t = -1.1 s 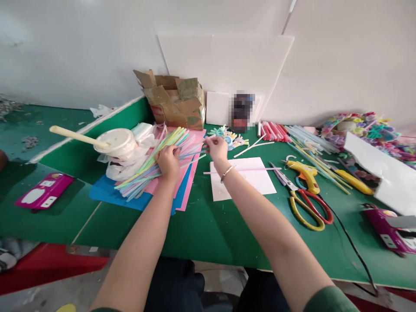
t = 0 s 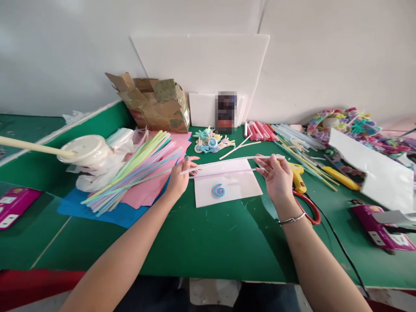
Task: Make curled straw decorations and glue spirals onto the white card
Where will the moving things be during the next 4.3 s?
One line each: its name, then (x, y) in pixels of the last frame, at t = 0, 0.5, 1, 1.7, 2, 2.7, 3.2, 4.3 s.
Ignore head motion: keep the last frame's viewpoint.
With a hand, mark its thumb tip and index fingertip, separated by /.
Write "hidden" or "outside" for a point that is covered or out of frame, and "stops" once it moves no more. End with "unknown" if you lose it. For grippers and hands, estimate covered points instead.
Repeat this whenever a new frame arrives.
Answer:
lilac straw: (226, 172) (226, 172) (226, 173) (265, 174) (269, 167) (260, 166) (260, 167) (256, 173)
pale blue straw: (228, 161) (228, 166) (229, 170) (268, 170) (269, 166) (259, 164) (259, 165) (257, 171)
left hand: (188, 155)/(198, 159) (198, 162)/(197, 168) (198, 177)/(198, 177) (211, 182)/(210, 183) (216, 179)/(212, 175) (210, 172)/(210, 169) (211, 174)/(210, 174) (213, 180)/(214, 182)
right hand: (272, 152)/(272, 159) (264, 156)/(268, 163) (261, 160)/(267, 157) (233, 171)/(229, 183) (245, 164)/(237, 170) (240, 163)/(234, 171) (236, 165)/(232, 172) (218, 180)/(218, 180)

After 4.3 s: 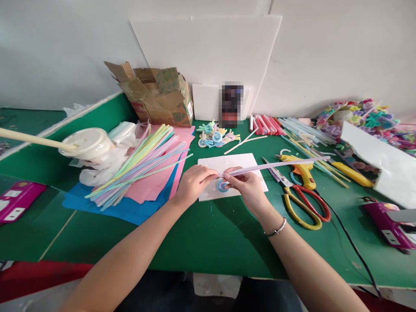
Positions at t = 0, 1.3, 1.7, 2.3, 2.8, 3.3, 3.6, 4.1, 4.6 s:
lilac straw: (265, 167) (270, 171) (287, 180) (280, 181) (282, 177) (266, 170) (269, 170) (289, 182) (281, 173)
pale blue straw: (265, 166) (278, 170) (287, 176) (280, 177) (276, 172) (266, 169) (269, 169) (289, 186) (281, 170)
right hand: (224, 175)/(223, 175) (225, 175)/(227, 173) (223, 179)/(225, 178) (227, 173)/(230, 173) (225, 175)/(228, 174) (228, 172)/(229, 173) (228, 173)/(230, 173) (228, 174)/(228, 178) (231, 172)/(235, 170)

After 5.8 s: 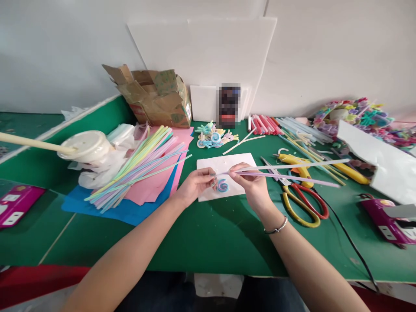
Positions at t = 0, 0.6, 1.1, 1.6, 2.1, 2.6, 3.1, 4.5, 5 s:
lilac straw: (273, 176) (279, 173) (259, 169) (273, 171) (275, 166) (265, 165) (272, 167) (258, 166) (265, 167)
pale blue straw: (276, 167) (276, 167) (258, 166) (273, 163) (275, 164) (263, 158) (267, 161) (259, 160) (265, 159)
left hand: (217, 177)/(214, 181) (221, 179)/(218, 164) (214, 176)/(217, 177) (216, 173)/(213, 179) (217, 177)/(212, 181) (217, 177)/(218, 175) (214, 172)/(213, 179) (212, 172)/(214, 172) (212, 170)/(211, 173)
right hand: (229, 173)/(231, 172) (234, 167)/(238, 166) (229, 171)/(231, 172) (232, 169)/(234, 166) (231, 171)/(233, 170) (233, 169)/(234, 168) (237, 165)/(237, 164) (236, 166)/(237, 166) (239, 165)/(240, 167)

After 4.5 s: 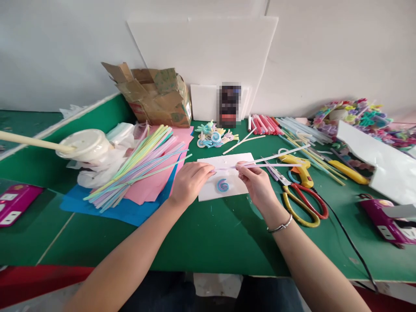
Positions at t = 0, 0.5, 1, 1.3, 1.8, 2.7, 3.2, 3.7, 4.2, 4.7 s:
lilac straw: (259, 166) (266, 167) (277, 168) (270, 166) (262, 166) (270, 164) (263, 165) (262, 164) (266, 164) (289, 177)
pale blue straw: (260, 160) (266, 159) (277, 156) (264, 157) (260, 158) (270, 156) (263, 157) (262, 158) (267, 157) (289, 185)
left hand: (213, 172)/(215, 172) (212, 170)/(212, 173) (216, 173)/(214, 174) (216, 175)/(217, 167) (210, 169)/(211, 172) (219, 174)/(217, 165) (211, 174)/(218, 171) (214, 174)/(216, 171) (210, 169)/(212, 173) (208, 178)/(207, 178)

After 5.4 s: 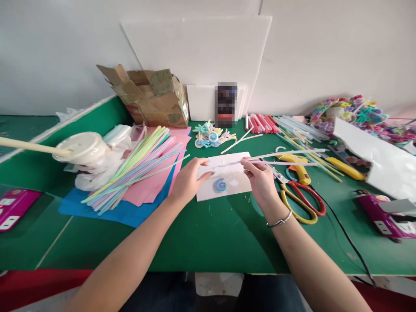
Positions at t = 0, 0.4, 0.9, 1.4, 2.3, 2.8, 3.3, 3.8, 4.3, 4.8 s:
lilac straw: (263, 162) (257, 165) (258, 162) (266, 163) (254, 162) (273, 164) (259, 166) (252, 168) (243, 156) (252, 156)
pale blue straw: (263, 157) (257, 158) (258, 157) (273, 158) (254, 157) (273, 164) (259, 166) (252, 167) (242, 149) (254, 154)
left hand: (212, 170)/(209, 165) (209, 173)/(213, 173) (208, 169)/(210, 175) (207, 170)/(201, 174) (206, 173)/(209, 173) (207, 176)/(205, 177) (213, 171)/(211, 163) (211, 174)/(209, 179) (223, 189)/(219, 195) (220, 180)/(219, 180)
right hand: (241, 161)/(243, 162) (235, 164)/(237, 164) (236, 164)/(237, 164) (236, 165)/(238, 165) (237, 164)/(240, 165) (236, 165)/(240, 165) (233, 164)/(235, 164) (227, 172)/(229, 172) (224, 178)/(225, 177) (227, 172)/(230, 171)

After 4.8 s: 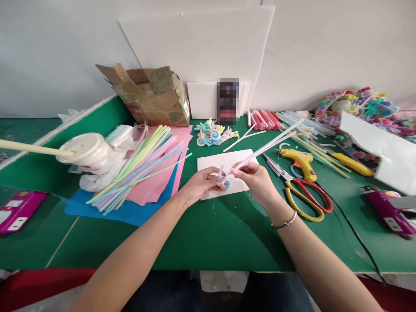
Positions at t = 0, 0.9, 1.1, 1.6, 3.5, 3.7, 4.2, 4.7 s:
lilac straw: (257, 153) (260, 158) (260, 157) (259, 157) (246, 152) (246, 149) (258, 153) (263, 167)
pale blue straw: (259, 151) (264, 151) (264, 151) (262, 151) (249, 146) (249, 143) (260, 145) (266, 160)
scissors with red and yellow handles: (296, 186) (296, 186) (296, 186) (296, 186) hidden (305, 222) (269, 224) (267, 226)
left hand: (225, 178)/(223, 178) (219, 178)/(216, 183) (219, 178)/(216, 185) (218, 177)/(215, 186) (215, 164)/(215, 175) (216, 165)/(216, 176) (220, 171)/(219, 183) (223, 175)/(221, 186)

